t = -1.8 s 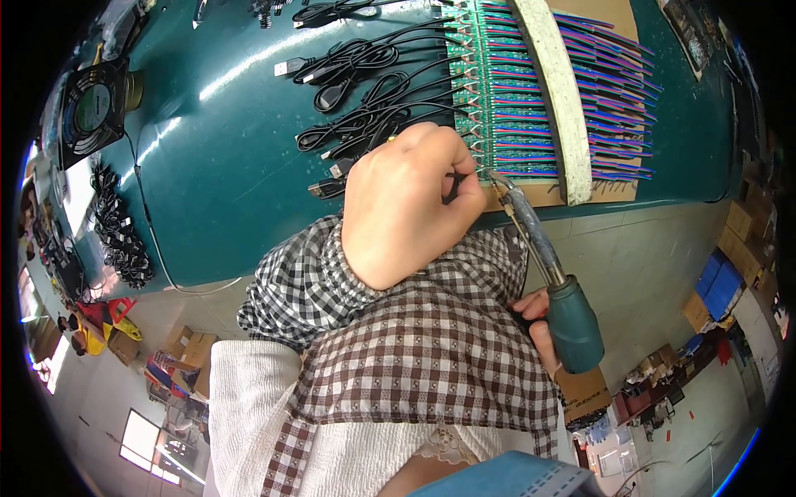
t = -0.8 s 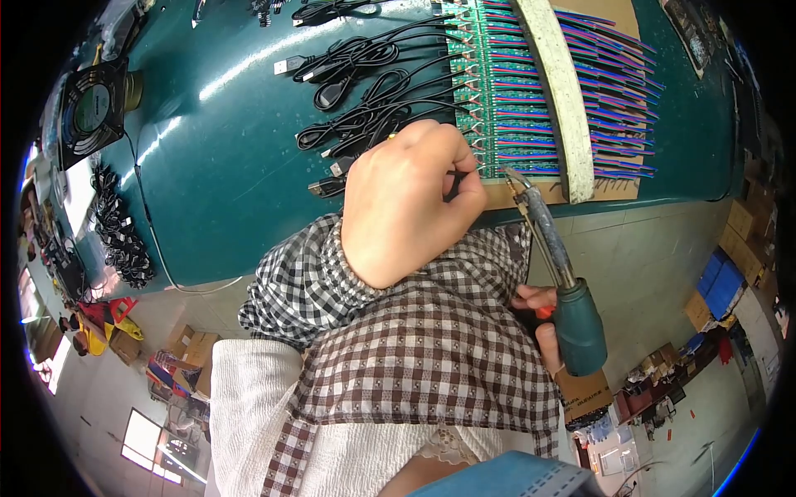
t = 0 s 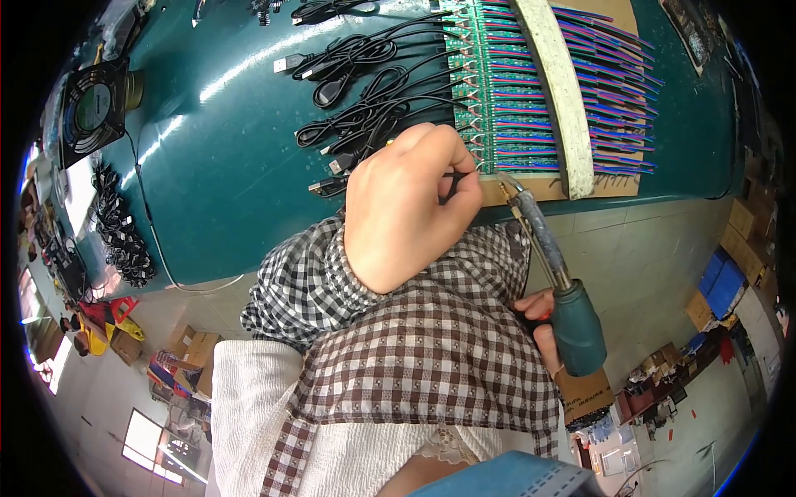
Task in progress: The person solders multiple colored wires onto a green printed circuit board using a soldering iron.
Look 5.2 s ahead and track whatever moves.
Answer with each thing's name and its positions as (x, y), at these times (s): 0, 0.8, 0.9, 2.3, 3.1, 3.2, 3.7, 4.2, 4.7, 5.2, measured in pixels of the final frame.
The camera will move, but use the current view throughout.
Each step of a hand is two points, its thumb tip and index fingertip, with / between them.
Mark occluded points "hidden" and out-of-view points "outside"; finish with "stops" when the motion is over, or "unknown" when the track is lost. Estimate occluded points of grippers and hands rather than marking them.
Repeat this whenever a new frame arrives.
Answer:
teal soldering gun: (571, 307) (592, 225) (593, 224) (567, 308) (590, 225) (590, 222) (611, 269) (569, 314) (565, 311) (564, 311)
right hand: (534, 334)/(544, 299) (581, 274)/(551, 197) (579, 275)/(549, 199) (526, 341)/(538, 303) (568, 275)/(546, 202) (567, 275)/(545, 202) (585, 316)/(577, 251) (523, 346)/(533, 313) (522, 340)/(530, 311) (519, 341)/(530, 313)

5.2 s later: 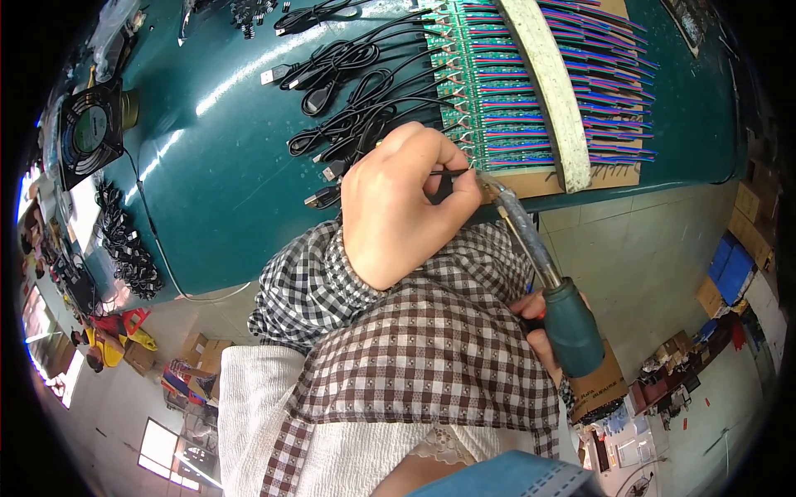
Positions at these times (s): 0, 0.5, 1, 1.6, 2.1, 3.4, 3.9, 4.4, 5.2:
teal soldering gun: (566, 306) (569, 306) (570, 304) (570, 303) (570, 301) (573, 303) (585, 301) (619, 287) (653, 250)
black USB cable: (335, 195) (334, 195) (332, 196) (333, 197) hidden (330, 196) (319, 199) (389, 190) (309, 199)
right hand: (520, 338)/(533, 308) (521, 336)/(533, 310) (524, 334)/(537, 303) (527, 336)/(538, 304) (528, 335)/(537, 305) (541, 330)/(536, 304) (558, 338)/(552, 292) (603, 326)/(590, 275) (658, 276)/(637, 238)

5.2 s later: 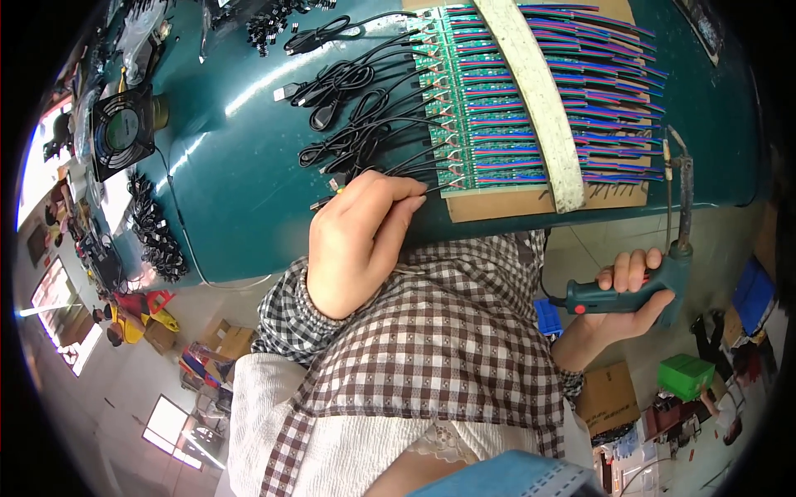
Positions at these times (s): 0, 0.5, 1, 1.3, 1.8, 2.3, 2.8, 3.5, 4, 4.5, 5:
teal soldering gun: (669, 273) (719, 244) (761, 205) hidden (738, 156) stops
black USB cable: (331, 201) (389, 203) stops
long white bar weight: (542, 97) (542, 97) (542, 97) (542, 97) (542, 97) (542, 97) (542, 97) (542, 97) (542, 97) (538, 87) outside
small flat metal blade: hidden hidden (737, 84) (737, 84) (737, 84) (739, 85) hidden (267, 34) (203, 69) (185, 83) (185, 83)
left hand: (411, 204)/(414, 191) (358, 174)/(360, 147) (452, 104)/(504, 62) (364, 79)/(349, 36) (374, 115)/(362, 68) (340, 135)/(326, 102) (355, 145)/(344, 108) (276, 66)/(301, 66) (188, 84)/(185, 91) (411, 85)/(398, 34) (445, 106)/(414, 56)
right hand: (670, 301)/(652, 260) (717, 253)/(701, 221) (741, 205)/(721, 177) (755, 136)/(735, 114) (753, 152)/(744, 167) (738, 108)/(742, 112) (739, 118)/(729, 108) (485, 114)/(475, 81) (580, 127)/(583, 96) (534, 126)/(555, 77) (602, 19)/outside

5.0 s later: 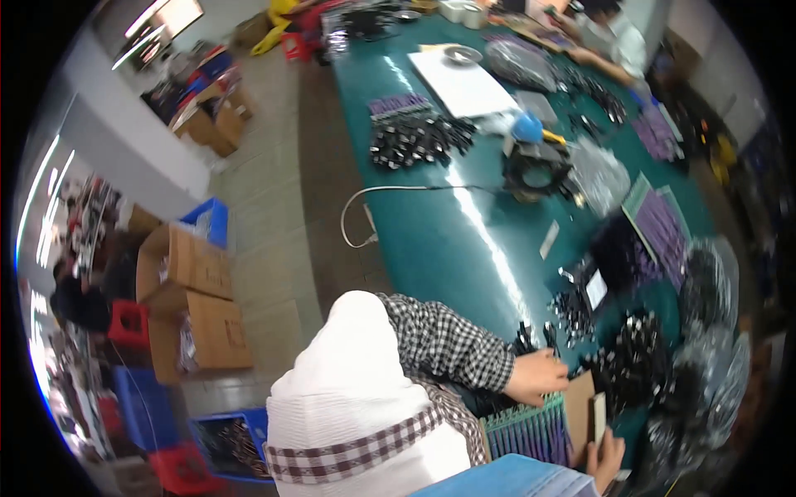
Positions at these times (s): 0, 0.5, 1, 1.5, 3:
left hand: (533, 403)/(557, 386) (510, 407)/(537, 395) (513, 402)/(541, 388) (511, 390)/(531, 382) (539, 389)/(547, 375)
right hand: (591, 446)/(607, 430) (539, 447)/(573, 432) (512, 448)/(552, 439) (501, 453)/(542, 447) (485, 442)/(520, 424)

